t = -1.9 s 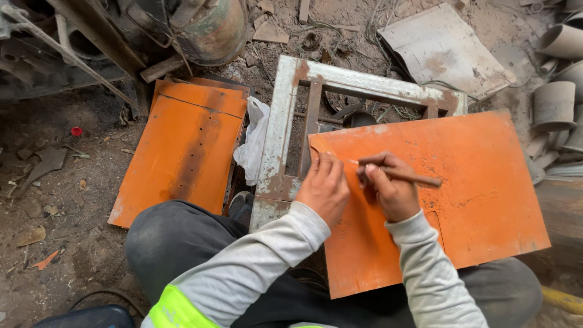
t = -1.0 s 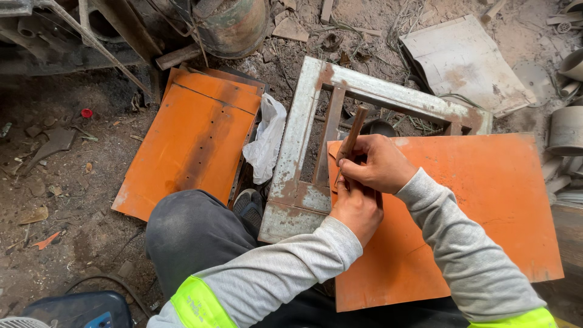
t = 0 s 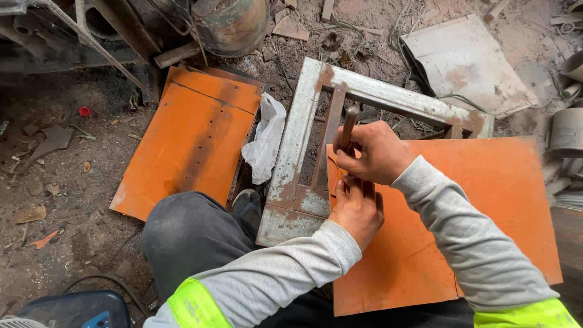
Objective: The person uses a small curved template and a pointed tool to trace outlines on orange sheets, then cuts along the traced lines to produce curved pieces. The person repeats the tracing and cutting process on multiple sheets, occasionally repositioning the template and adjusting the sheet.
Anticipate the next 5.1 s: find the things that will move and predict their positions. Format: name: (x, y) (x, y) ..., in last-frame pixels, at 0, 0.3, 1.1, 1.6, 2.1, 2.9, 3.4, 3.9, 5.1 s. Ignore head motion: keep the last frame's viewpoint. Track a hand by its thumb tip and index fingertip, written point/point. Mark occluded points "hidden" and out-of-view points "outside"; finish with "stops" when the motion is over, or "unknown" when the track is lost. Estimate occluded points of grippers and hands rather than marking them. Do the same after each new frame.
small curved orange template: (335, 169) (334, 168) (334, 153) (333, 153) (332, 157) (330, 166) (367, 177) (363, 170) (358, 167)
wooden-handled pointed scribe: (347, 135) (360, 144) (346, 106) (341, 105) (413, 105) (465, 245) (455, 271) (369, 203) (369, 203)
left hand: (363, 207)/(360, 191) (363, 201)/(358, 182) (358, 190)/(355, 169) (358, 192)/(355, 172) (354, 182)/(349, 168) (309, 152)/(309, 149) (366, 144)/(371, 144) (335, 144)/(348, 141) (343, 143)/(354, 137)
right hand: (336, 154)/(341, 150) (342, 150)/(340, 145) (333, 126)/(332, 124) (332, 125)/(331, 123) (390, 119)/(387, 122) (442, 237)/(437, 230) (431, 243)/(429, 239) (355, 200)/(364, 173) (354, 199)/(359, 175)

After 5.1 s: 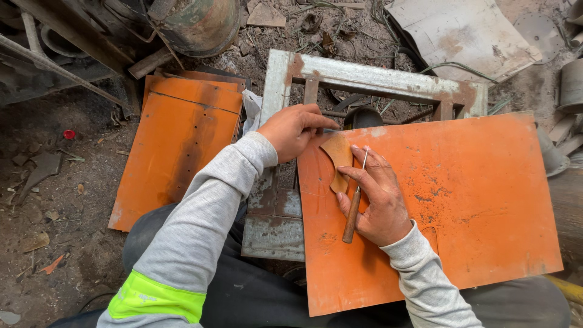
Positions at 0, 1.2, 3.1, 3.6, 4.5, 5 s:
left hand: (323, 135)/(335, 127) (320, 142)/(334, 132) (320, 142)/(333, 131) (321, 142)/(333, 131) (317, 149)/(332, 132) (335, 183)/(329, 136)

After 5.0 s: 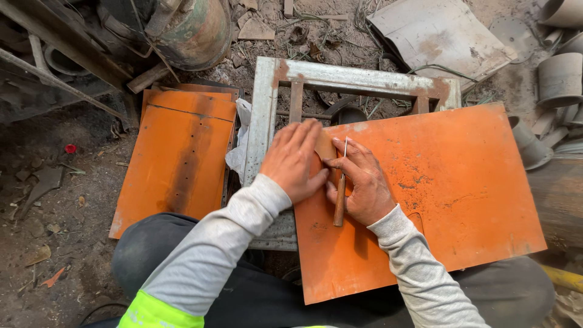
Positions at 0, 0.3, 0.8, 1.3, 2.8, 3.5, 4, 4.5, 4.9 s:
wooden-handled pointed scribe: (342, 186) (342, 187) (342, 185) (342, 184) (368, 137) (374, 207) (363, 216) (358, 211) (374, 206)
left hand: (324, 172)/(317, 128) (324, 170)/(319, 126) (323, 171)/(317, 125) (325, 170)/(321, 134) (327, 181)/(324, 157) (325, 181)/(320, 154) (327, 172)/(324, 172) (323, 173)/(321, 172) (315, 174)/(322, 168)
right hand: (331, 184)/(330, 162) (332, 186)/(330, 162) (331, 185)/(329, 161) (333, 182)/(332, 161) (347, 128)/(339, 133) (355, 192)/(345, 193) (344, 200)/(338, 195) (338, 193)/(331, 189) (351, 192)/(347, 193)

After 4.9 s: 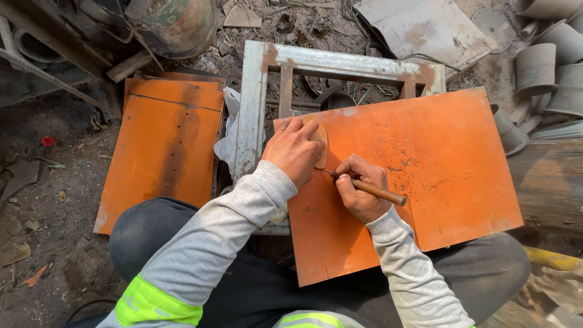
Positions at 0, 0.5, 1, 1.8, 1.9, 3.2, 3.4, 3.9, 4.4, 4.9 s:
small curved orange template: (320, 138) (313, 127) (306, 123) (317, 130) (318, 133) (315, 138) (318, 135) (313, 139) (283, 118) (358, 147)
wooden-handled pointed scribe: (366, 187) (368, 107) (313, 75) (378, 93) (362, 101) (342, 128) (388, 145) (397, 180) (385, 206) (384, 206)
left hand: (308, 158)/(315, 152) (324, 158)/(319, 144) (326, 157)/(322, 143) (315, 163)/(315, 131) (316, 159)/(308, 116) (320, 163)/(294, 109) (317, 160)/(314, 117) (327, 174)/(317, 158) (263, 134)/(263, 121) (331, 117)/(342, 112)
right hand: (344, 174)/(340, 176) (343, 114)/(339, 117) (298, 95)/(301, 104) (350, 106)/(348, 110) (336, 118)/(335, 121) (322, 127)/(315, 120) (362, 134)/(353, 128) (379, 162)/(369, 159) (370, 183)/(358, 178) (375, 180)/(366, 177)

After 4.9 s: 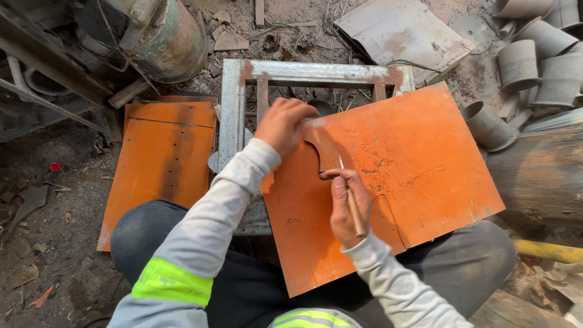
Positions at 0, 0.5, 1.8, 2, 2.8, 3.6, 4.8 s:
large orange metal sheet: (374, 184) (374, 178) (359, 188) stops
small curved orange template: (325, 148) (321, 142) (299, 142) stops
wooden-handled pointed scribe: (352, 200) (446, 139) (308, 174) stops
left hand: (298, 122)/(307, 116) (251, 147)/(251, 133) (281, 126)/(289, 120) (281, 125)/(292, 119) (282, 124)/(291, 119) (278, 123)/(291, 118) (286, 122)/(291, 119)
right hand: (340, 176)/(333, 175) (453, 129)/(455, 134) (297, 168)/(301, 147) stops

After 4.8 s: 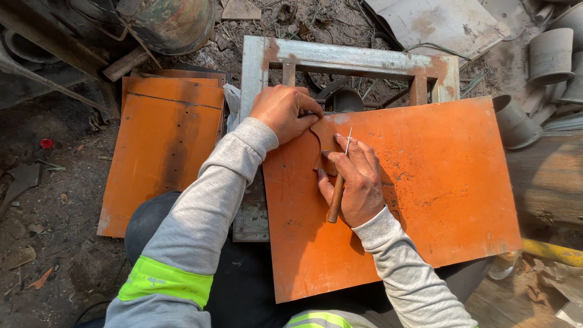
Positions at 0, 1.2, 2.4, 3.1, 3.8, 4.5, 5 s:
small curved orange template: (326, 139) (327, 149) (329, 147) (329, 150) stops
wooden-handled pointed scribe: (340, 180) (335, 181) (367, 121) (371, 146) (369, 208) (358, 201) (375, 198)
left hand: (314, 118)/(318, 114) (314, 164)/(320, 140) (321, 170)/(318, 150) (321, 172)/(320, 151) (323, 173)/(319, 151) (316, 162)/(320, 158) (309, 165)/(319, 158)
right hand: (325, 177)/(330, 154) (329, 174)/(332, 158) (341, 114)/(335, 117) (349, 132)/(342, 136) (355, 193)/(347, 189) (336, 187)/(330, 182) (355, 185)/(351, 186)

